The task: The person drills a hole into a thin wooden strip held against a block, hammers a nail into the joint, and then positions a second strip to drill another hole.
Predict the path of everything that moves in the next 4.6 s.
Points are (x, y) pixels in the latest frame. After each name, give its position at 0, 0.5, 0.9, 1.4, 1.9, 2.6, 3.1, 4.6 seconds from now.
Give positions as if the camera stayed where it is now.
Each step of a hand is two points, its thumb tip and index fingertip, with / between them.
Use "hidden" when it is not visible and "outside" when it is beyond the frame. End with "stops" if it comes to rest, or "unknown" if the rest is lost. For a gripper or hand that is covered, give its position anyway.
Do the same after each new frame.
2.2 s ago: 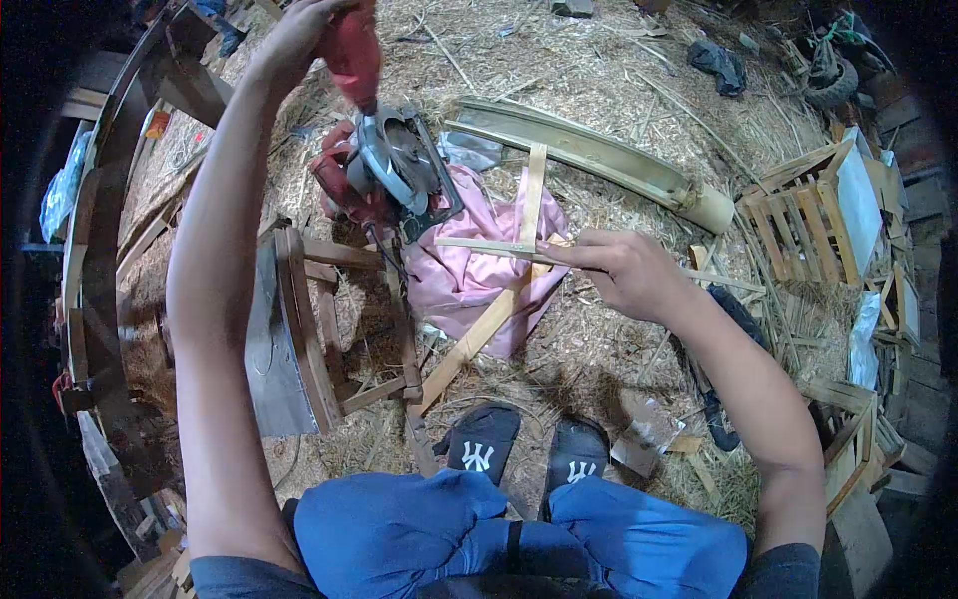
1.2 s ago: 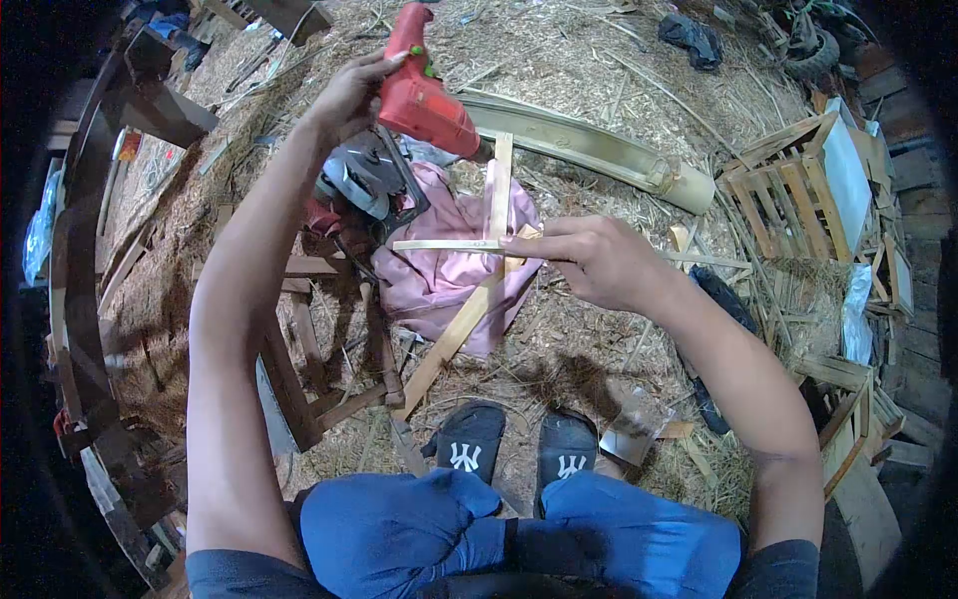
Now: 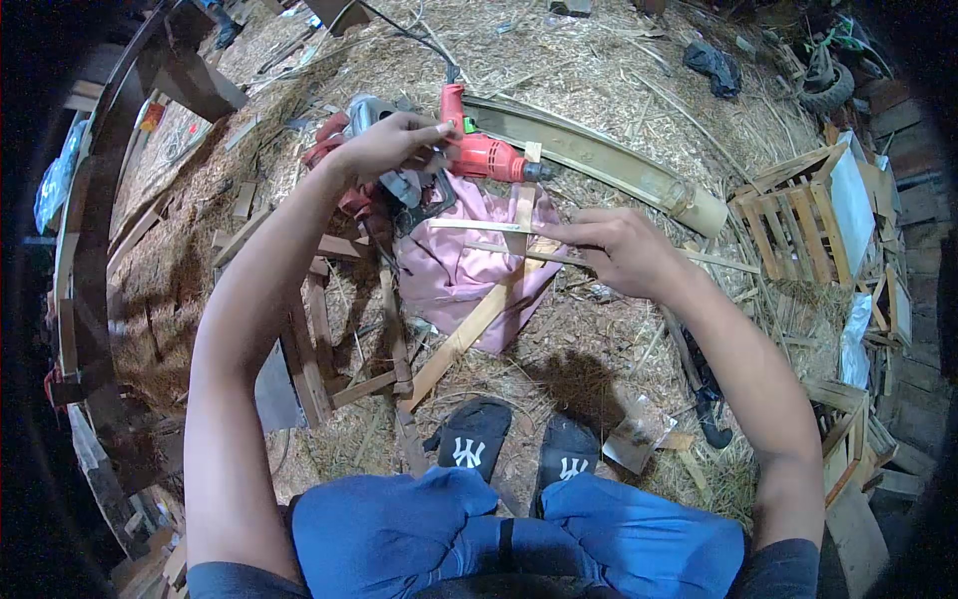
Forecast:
red electric drill: (479, 150) (479, 150) (479, 150) (479, 150) (472, 146) (495, 167) (529, 119) (584, 138)
thin wooden strip: (516, 228) (529, 230) (533, 231) (598, 248) (590, 241) (580, 252) (616, 264) (630, 250)
left hand: (447, 123)/(456, 136) (480, 226)/(486, 209) (499, 224)/(481, 237) (497, 232)/(462, 249) (499, 230)/(475, 244) (493, 240)/(466, 253) (494, 239)/(464, 255) (504, 225)/(470, 241)
right hand: (591, 242)/(543, 228) (586, 245)/(543, 229) (583, 240)/(539, 220) (572, 199)/(556, 186) (496, 104)/(444, 105) (518, 143)/(502, 122) (554, 120)/(570, 85) (658, 119)/(652, 89)

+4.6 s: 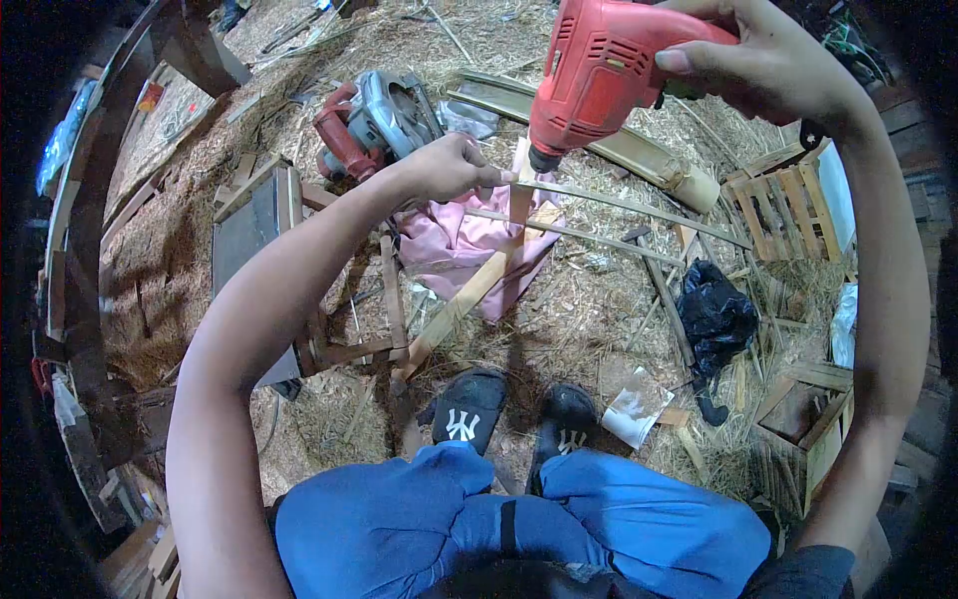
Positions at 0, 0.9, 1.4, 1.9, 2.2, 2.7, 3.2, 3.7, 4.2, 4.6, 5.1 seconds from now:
red electric drill: (602, 67) (594, 75) (587, 89) (578, 86) stops
right hand: (662, 60)/(654, 46) (653, 80)/(617, 32) (694, 106)/(556, 50) (667, 99)/(565, 48) (665, 107)/(555, 49) (669, 132)/(559, 63) (667, 110)/(584, 51) (659, 97)/(577, 45) (662, 120)/(587, 66) (663, 120)/(590, 68) (666, 112)/(578, 63)

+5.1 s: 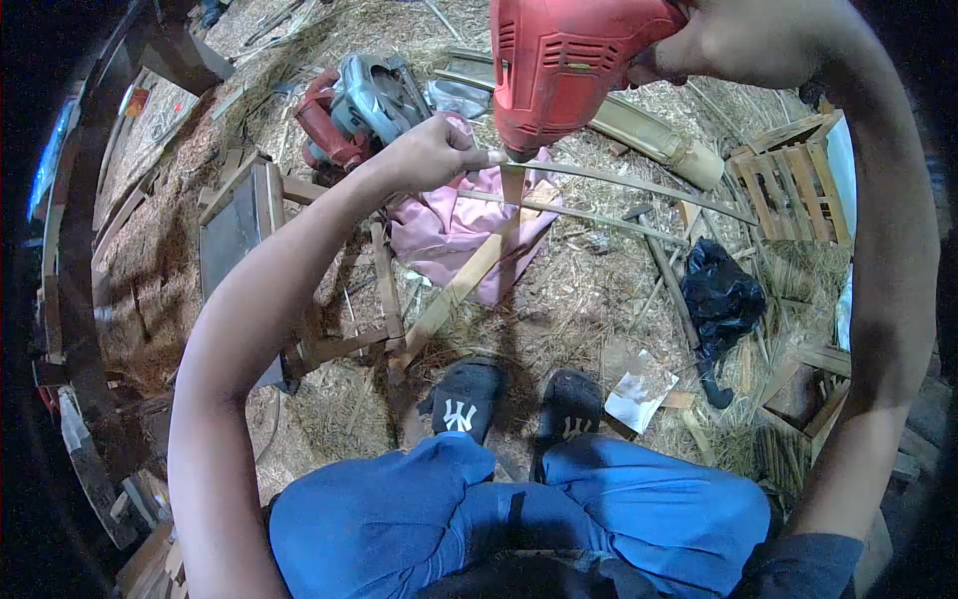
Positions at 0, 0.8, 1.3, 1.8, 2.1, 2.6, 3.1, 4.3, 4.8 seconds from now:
red electric drill: (566, 54) (563, 64) (558, 65) (541, 72) (536, 69) (528, 66) (532, 62) (514, 72) (572, 44)
right hand: (671, 85)/(564, 30) (663, 83)/(578, 32) (657, 85)/(567, 30) (668, 85)/(573, 32) (660, 84)/(570, 35) (664, 78)/(578, 29) (653, 64)/(551, 23) (656, 61)/(550, 23) (672, 67)/outside

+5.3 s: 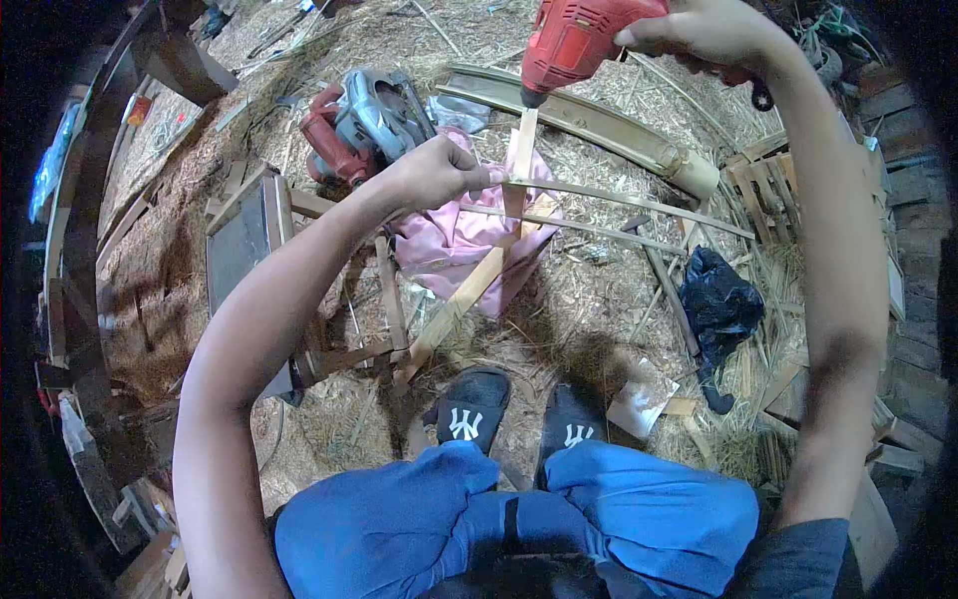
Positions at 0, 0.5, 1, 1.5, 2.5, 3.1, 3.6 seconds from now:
red electric drill: (581, 33) (516, 36) (490, 37) (495, 36) (561, 27) stops
thin wooden strip: (629, 201) (615, 194) (588, 191) (585, 191) (624, 187) (620, 155) (616, 157)
left hand: (494, 177)/(453, 194) (498, 178)/(452, 198) (497, 179)/(461, 198) (498, 182)/(453, 200) (504, 166)/(471, 188) (515, 128)/(489, 140) (509, 131)/(499, 132)
right hand: (625, 41)/outside (544, 41)/(522, 16) (507, 27)/(508, 20) (526, 27)/(530, 29) (709, 148)/(697, 132) (692, 183)/(675, 162) (695, 189)/(675, 168)

